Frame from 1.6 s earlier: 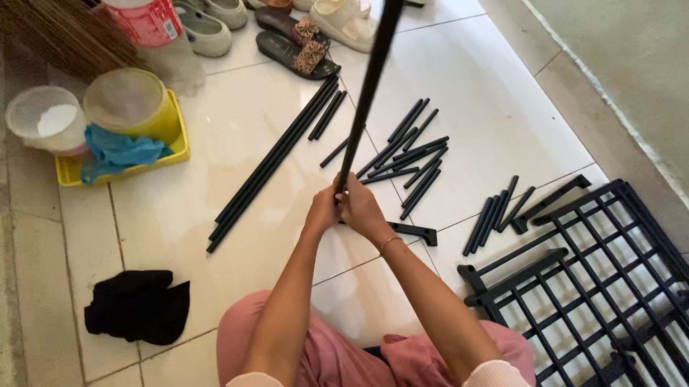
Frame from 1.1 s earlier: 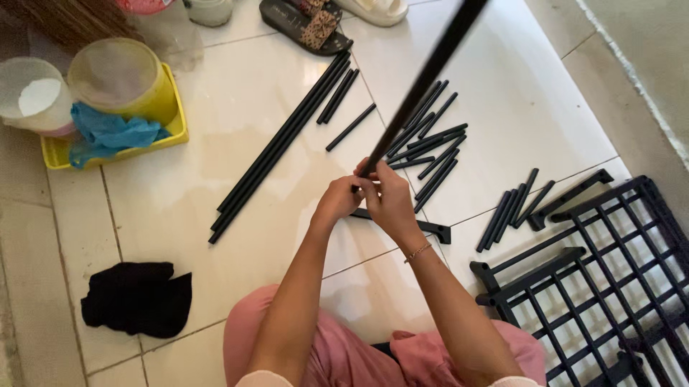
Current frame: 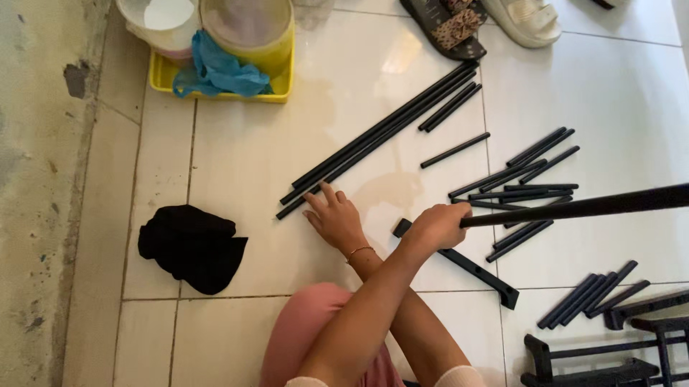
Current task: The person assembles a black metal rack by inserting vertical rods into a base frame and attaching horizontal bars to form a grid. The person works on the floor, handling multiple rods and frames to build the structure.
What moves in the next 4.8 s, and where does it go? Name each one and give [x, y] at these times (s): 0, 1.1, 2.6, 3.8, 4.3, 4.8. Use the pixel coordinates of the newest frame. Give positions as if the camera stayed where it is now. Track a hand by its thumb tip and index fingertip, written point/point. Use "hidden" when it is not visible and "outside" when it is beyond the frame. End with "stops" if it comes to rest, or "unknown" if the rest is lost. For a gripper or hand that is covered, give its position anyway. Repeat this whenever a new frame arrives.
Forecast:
long black rod: [560, 210] [605, 160] [476, 131] [462, 155] [525, 164] [518, 161]
long black rod: [377, 144] [431, 155] outside outside outside outside
left hand: [459, 228]/[465, 220] [454, 222]/[457, 211] [447, 221]/[445, 216] [451, 219]/[449, 220] [496, 210]/[479, 219] [493, 205]/[478, 218]
right hand: [308, 213]/[307, 195] [378, 237]/[391, 230] [630, 351]/[614, 366] [522, 278]/[519, 297] [524, 282]/[519, 300] [619, 300]/[605, 318]

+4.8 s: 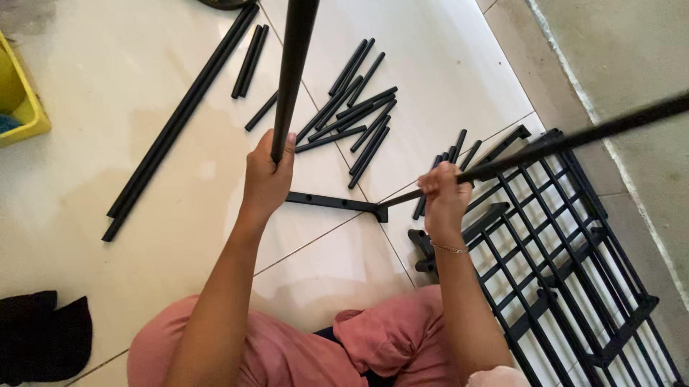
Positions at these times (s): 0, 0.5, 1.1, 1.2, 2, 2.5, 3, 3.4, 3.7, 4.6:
long black rod: [291, 81] [284, 92] [252, 77] [250, 73] [21, 76] [86, 68] [171, 73] [161, 81] [132, 87] [119, 101]
long black rod: [538, 152] [521, 139] [661, 177] [677, 202] [444, 66] [305, 107] stops
long black rod: [181, 124] [181, 124] [181, 124] [181, 124] [181, 124] [181, 124] [202, 142] [290, 41] [323, 45] [389, 74]
left hand: [292, 135]/[289, 153] [292, 139]/[283, 166] [284, 160]/[276, 184] [281, 166]/[273, 188] [156, 171]/[163, 198] [171, 164]/[181, 186] [181, 162]/[186, 193] [182, 159]/[189, 184] [181, 158]/[183, 193] [174, 153]/[177, 190]
right hand: [436, 167]/[432, 186] [430, 167]/[439, 189] [427, 170]/[427, 195] [426, 174]/[424, 199] [341, 167]/[364, 157] [176, 176]/[168, 155] [190, 156]/[206, 142] [248, 119]/[260, 96] [287, 111]/[293, 105] [294, 157]/[312, 173]

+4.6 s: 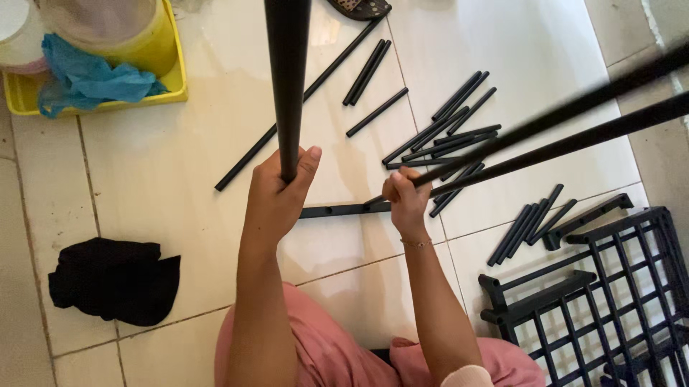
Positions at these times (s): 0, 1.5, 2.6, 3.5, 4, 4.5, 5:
long black rod: [289, 91] [294, 99] [290, 110] [382, 93] [380, 88] [312, 88] [306, 91]
long black rod: [538, 124] [523, 188] [518, 163] [498, 158] stops
long black rod: [308, 94] [308, 94] [308, 94] [308, 94] [315, 96] [378, 73] [428, 95]
left hand: [317, 148]/[304, 181] [313, 149]/[303, 182] [316, 151]/[301, 183] [323, 162]/[308, 182] [325, 159]/[313, 178] [320, 149]/[324, 164] [320, 147]/[302, 183]
right hand: [396, 174]/[407, 193] [403, 198]/[417, 215] [385, 197]/[399, 212] [293, 174]/[293, 157] [263, 156]/[276, 155] [324, 151]/[344, 131] [347, 163]/[353, 186]

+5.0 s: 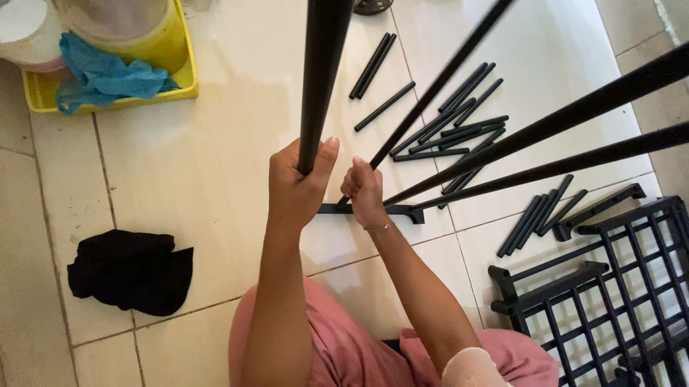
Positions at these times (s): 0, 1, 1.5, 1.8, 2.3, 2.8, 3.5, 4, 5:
long black rod: [319, 86] [317, 78] [323, 11] [334, 28] [302, 62] [303, 55] [270, 85] [283, 134] [215, 109]
long black rod: [538, 129] [538, 129] [538, 129] [538, 129] [538, 129] [538, 129] [538, 129] [538, 129] [476, 143]
long black rod: [436, 88] [441, 83] [507, 49] [550, 57] [439, 40] [563, 214] [466, 227] [500, 343] [424, 238]
black plastic end bracket with holes: [353, 210] [353, 210] [353, 210] [353, 210] [353, 210] [353, 210] [353, 210] [353, 210] [348, 244]
left hand: [332, 139]/[315, 174] [330, 140]/[310, 175] [326, 139]/[308, 173] [332, 147]/[315, 176] [316, 156]/[310, 186] [317, 156]/[312, 184] [308, 157]/[303, 179] [340, 173]/[314, 163] [263, 87]/[249, 109]
right hand: [358, 158]/[364, 181] [340, 183]/[347, 199] [328, 200]/[339, 212] [329, 198]/[340, 211] [325, 194]/[332, 189] [383, 164]/[385, 199] [373, 148]/[354, 177] [385, 204]/[431, 167] [505, 198]/[501, 178]

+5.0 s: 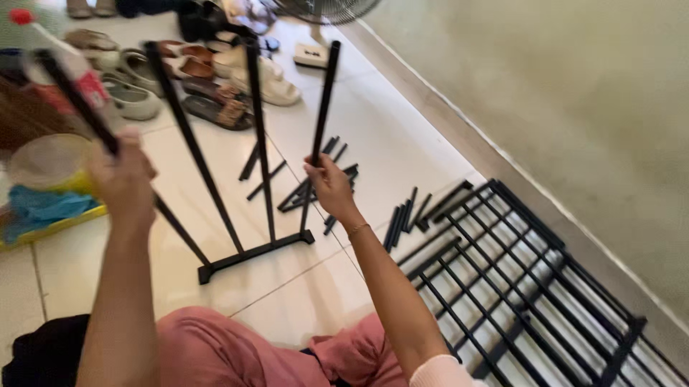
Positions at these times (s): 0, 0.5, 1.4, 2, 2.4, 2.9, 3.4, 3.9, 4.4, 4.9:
long black rod: [113, 145] [152, 207] [205, 255] [142, 180] [158, 158] [173, 184] [172, 186] [173, 187] [174, 179] [184, 171]
long black rod: [319, 140] [301, 124] [255, 136] [310, 144] [321, 139] [336, 146] stops
long black rod: [262, 140] [239, 132] [222, 194] [261, 150] [276, 143] [286, 163] stops
long black rod: [195, 151] [202, 187] [198, 231] [203, 164] [222, 154] [231, 173] stops
black plastic end bracket with holes: [445, 201] [445, 201] [456, 190] [451, 60] outside outside [260, 18] [260, 23] [258, 26] [279, 27]
left hand: [132, 132]/[130, 145] [177, 201]/[178, 221] [185, 212]/[188, 230] [194, 207]/[194, 217] [150, 103]/[128, 78] [161, 52]/outside [151, 65]/outside [149, 61]/[113, 14] [148, 56]/[114, 17] [162, 63]/[124, 23]
right hand: [309, 168]/[309, 162] [386, 231]/[389, 223] [434, 210]/[438, 208] [430, 144]/[451, 128] [419, 103]/[435, 73] [386, 36]/[372, 6] [376, 29]/[363, 2] [374, 36]/[358, 3] [338, 47]/[318, 7] [229, 59]/[209, 8]

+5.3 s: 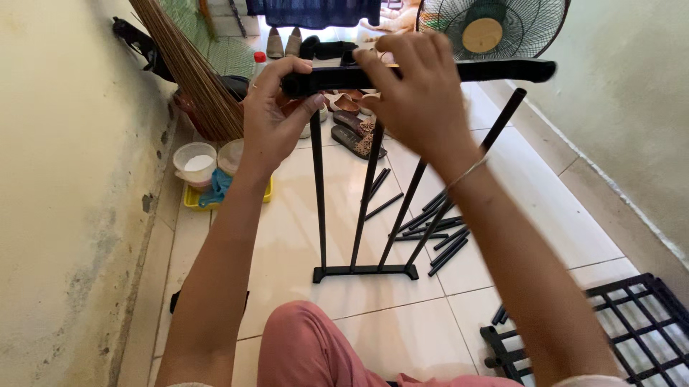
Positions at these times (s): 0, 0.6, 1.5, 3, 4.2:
long black rod: [412, 190] [412, 190] [412, 190] [412, 190] [411, 172]
long black rod: [368, 183] [351, 217] [355, 181] stops
black plastic end bracket with holes: [420, 74] [425, 84] [419, 77] [414, 85] [406, 85]
left hand: [323, 98]/[308, 69] [321, 103]/[304, 83] [367, 86]/[344, 75] [361, 91]/[356, 69] [356, 91]/[350, 68]
right hand: [357, 102]/[363, 62] [331, 121]/[345, 105] [374, 99]/[366, 88] [375, 117]/[392, 100] [432, 106]/[422, 97]

